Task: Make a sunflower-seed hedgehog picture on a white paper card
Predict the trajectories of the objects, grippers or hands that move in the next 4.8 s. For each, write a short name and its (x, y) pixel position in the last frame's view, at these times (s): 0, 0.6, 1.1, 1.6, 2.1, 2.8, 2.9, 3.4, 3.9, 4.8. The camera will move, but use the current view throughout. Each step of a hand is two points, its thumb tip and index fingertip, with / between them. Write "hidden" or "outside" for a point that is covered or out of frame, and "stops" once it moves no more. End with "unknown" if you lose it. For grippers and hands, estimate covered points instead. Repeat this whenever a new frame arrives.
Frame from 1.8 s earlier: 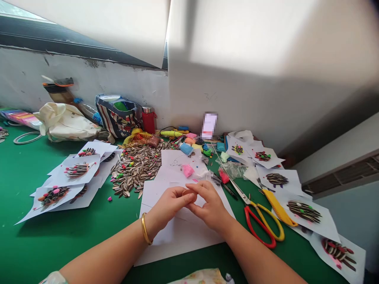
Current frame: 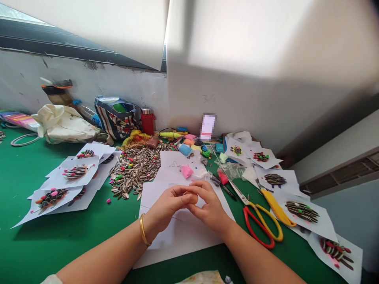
left hand: (196, 197)/(198, 197) (195, 195)/(192, 206) (192, 192)/(190, 204) (193, 196)/(190, 204) (193, 196)/(193, 202) (193, 191)/(190, 193) (193, 191)/(189, 193) (192, 192)/(191, 193) (191, 189)/(189, 191) (192, 192)/(187, 184)
right hand: (188, 202)/(184, 189) (186, 204)/(184, 192) (185, 206)/(185, 190) (185, 206)/(186, 189) (187, 202)/(187, 190) (193, 193)/(191, 194) (193, 193)/(192, 192) (192, 194)/(191, 196) (196, 192)/(194, 188) (190, 199)/(191, 181)

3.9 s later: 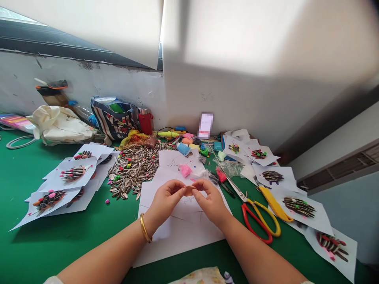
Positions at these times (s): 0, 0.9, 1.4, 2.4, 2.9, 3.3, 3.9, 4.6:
left hand: (190, 188)/(187, 189) (190, 191)/(186, 183) (191, 192)/(188, 182) (191, 198)/(187, 200) (191, 193)/(190, 198) (190, 190)/(189, 192) (187, 187)/(188, 190) (190, 192)/(188, 194)
right hand: (194, 191)/(193, 187) (188, 197)/(189, 179) (187, 201)/(185, 182) (187, 196)/(187, 192) (191, 192)/(190, 193) (193, 187)/(190, 184) (187, 194)/(188, 195) (187, 196)/(187, 198)

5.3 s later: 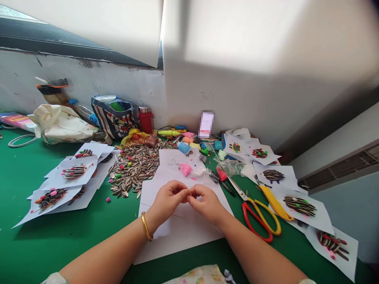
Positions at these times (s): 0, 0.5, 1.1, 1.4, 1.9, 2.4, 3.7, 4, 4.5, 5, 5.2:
left hand: (191, 191)/(187, 193) (192, 193)/(187, 190) (194, 198)/(187, 191) (190, 187)/(186, 190) (189, 188)/(187, 191) (192, 190)/(189, 193) (193, 193)/(191, 195) (191, 189)/(189, 192) (191, 189)/(190, 193) (189, 190)/(188, 193) (184, 183)/(186, 180)
right hand: (188, 196)/(185, 199) (192, 191)/(188, 189) (190, 190)/(190, 194) (193, 187)/(189, 187) (185, 195)/(185, 197) (188, 191)/(187, 192) (194, 186)/(194, 190) (194, 186)/(194, 187) (190, 194)/(188, 191) (188, 195)/(186, 196) (193, 187)/(192, 185)

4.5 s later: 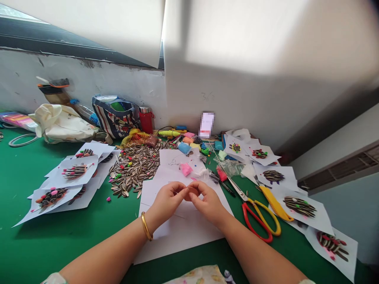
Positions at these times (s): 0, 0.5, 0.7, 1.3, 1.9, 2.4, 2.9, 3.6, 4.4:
left hand: (191, 189)/(190, 193) (190, 190)/(188, 193) (184, 183)/(187, 180) (177, 183)/(181, 181) (182, 189)/(184, 185) (185, 193)/(186, 188) (185, 191)/(185, 189) (190, 196)/(195, 196) (186, 196)/(193, 191)
right hand: (190, 193)/(188, 191) (188, 195)/(187, 196) (194, 187)/(192, 185) (191, 189)/(189, 191) (192, 191)/(191, 192) (200, 188)/(196, 187) (193, 191)/(195, 191) (198, 185)/(196, 188) (200, 193)/(191, 188)

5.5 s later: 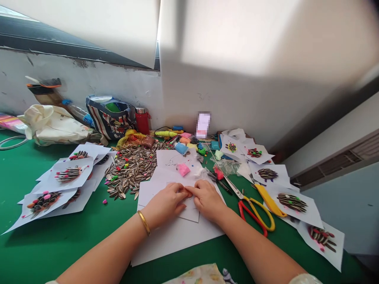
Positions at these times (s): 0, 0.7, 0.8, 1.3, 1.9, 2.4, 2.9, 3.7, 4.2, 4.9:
left hand: (184, 205)/(192, 195) (188, 210)/(193, 194) (188, 211)/(193, 194) (188, 211)/(193, 193) (187, 210)/(193, 193) (186, 212)/(192, 192) (186, 211)/(191, 189) (182, 207)/(190, 185) stops
right hand: (197, 196)/(185, 188) (200, 195)/(187, 188) (200, 195)/(188, 188) (201, 195)/(188, 189) (202, 196)/(190, 195) (201, 202)/(187, 196) (199, 203)/(186, 197) (196, 205)/(183, 198) (194, 205)/(181, 196) (195, 205)/(184, 203)

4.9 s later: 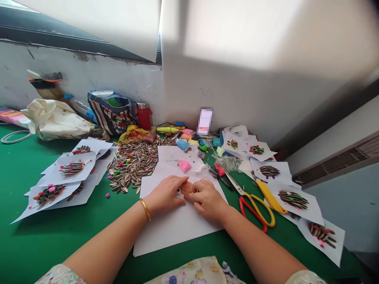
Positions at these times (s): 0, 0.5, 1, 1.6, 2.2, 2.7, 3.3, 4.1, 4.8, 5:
left hand: (184, 202)/(190, 179) (184, 202)/(190, 179) (184, 203)/(190, 179) (184, 202)/(190, 176) (183, 202)/(189, 173) (183, 202)/(189, 172) (184, 204)/(189, 171) (185, 204)/(191, 177) (189, 206)/(197, 190) (190, 207)/(197, 191)
right hand: (196, 200)/(185, 198) (196, 201)/(183, 196) (195, 202)/(182, 193) (195, 196)/(184, 190) (191, 193)/(183, 187) (193, 190)/(183, 183) (198, 187)/(188, 179) (199, 190)/(189, 183) stops

